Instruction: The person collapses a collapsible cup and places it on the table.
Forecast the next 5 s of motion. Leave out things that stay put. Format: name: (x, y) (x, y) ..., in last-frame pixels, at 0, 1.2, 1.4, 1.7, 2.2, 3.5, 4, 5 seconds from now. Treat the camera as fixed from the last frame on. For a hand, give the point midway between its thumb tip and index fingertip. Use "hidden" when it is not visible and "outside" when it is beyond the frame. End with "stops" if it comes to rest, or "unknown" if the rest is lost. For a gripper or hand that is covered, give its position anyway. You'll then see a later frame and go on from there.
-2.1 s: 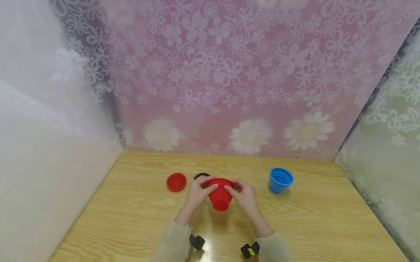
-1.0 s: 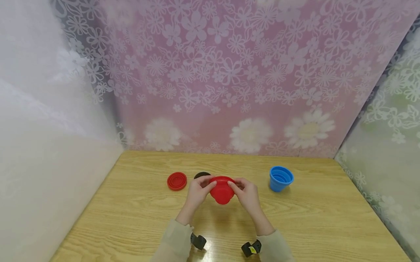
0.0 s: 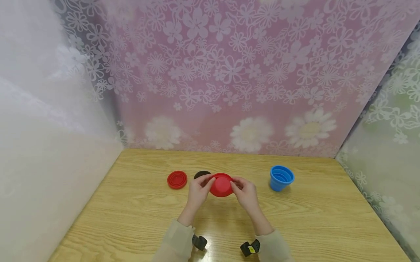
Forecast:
red collapsible cup: (222, 185) (221, 182) (224, 183) (225, 188) (224, 194) (221, 183) (224, 192) (223, 187)

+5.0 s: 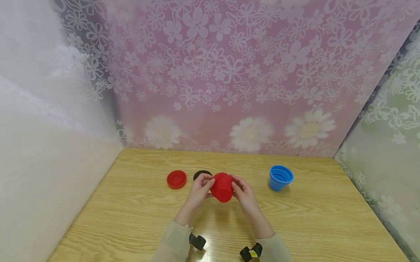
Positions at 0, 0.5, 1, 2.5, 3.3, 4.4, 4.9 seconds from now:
right hand: (234, 179) (233, 179) (229, 181) (230, 181) (231, 180) (229, 187) (230, 185)

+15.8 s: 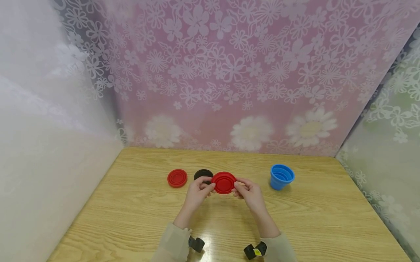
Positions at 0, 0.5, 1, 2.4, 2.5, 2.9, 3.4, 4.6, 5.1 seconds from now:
red collapsible cup: (224, 183) (223, 182) (223, 183) (230, 178) (231, 178) (235, 178) stops
left hand: (219, 182) (217, 180) (218, 182) (224, 176) (227, 176) (230, 177) (232, 176) (232, 177) (244, 178)
right hand: (238, 181) (239, 179) (238, 181) (244, 176) (246, 176) (247, 175) (250, 176) (252, 178) (268, 186)

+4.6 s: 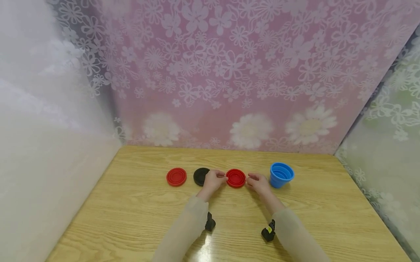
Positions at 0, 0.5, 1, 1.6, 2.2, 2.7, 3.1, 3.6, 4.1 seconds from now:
blue collapsible cup: (281, 175) (281, 175) (281, 175) (282, 176) (281, 177) (267, 180) (248, 185) (228, 191) (223, 194)
left hand: (231, 176) (243, 176) (259, 173) (273, 176) (277, 179) (261, 180) (242, 184) (221, 187) (217, 185)
right hand: (252, 176) (268, 185) (290, 187) (292, 178) (291, 178) (278, 182) (258, 186) (240, 190) (237, 187)

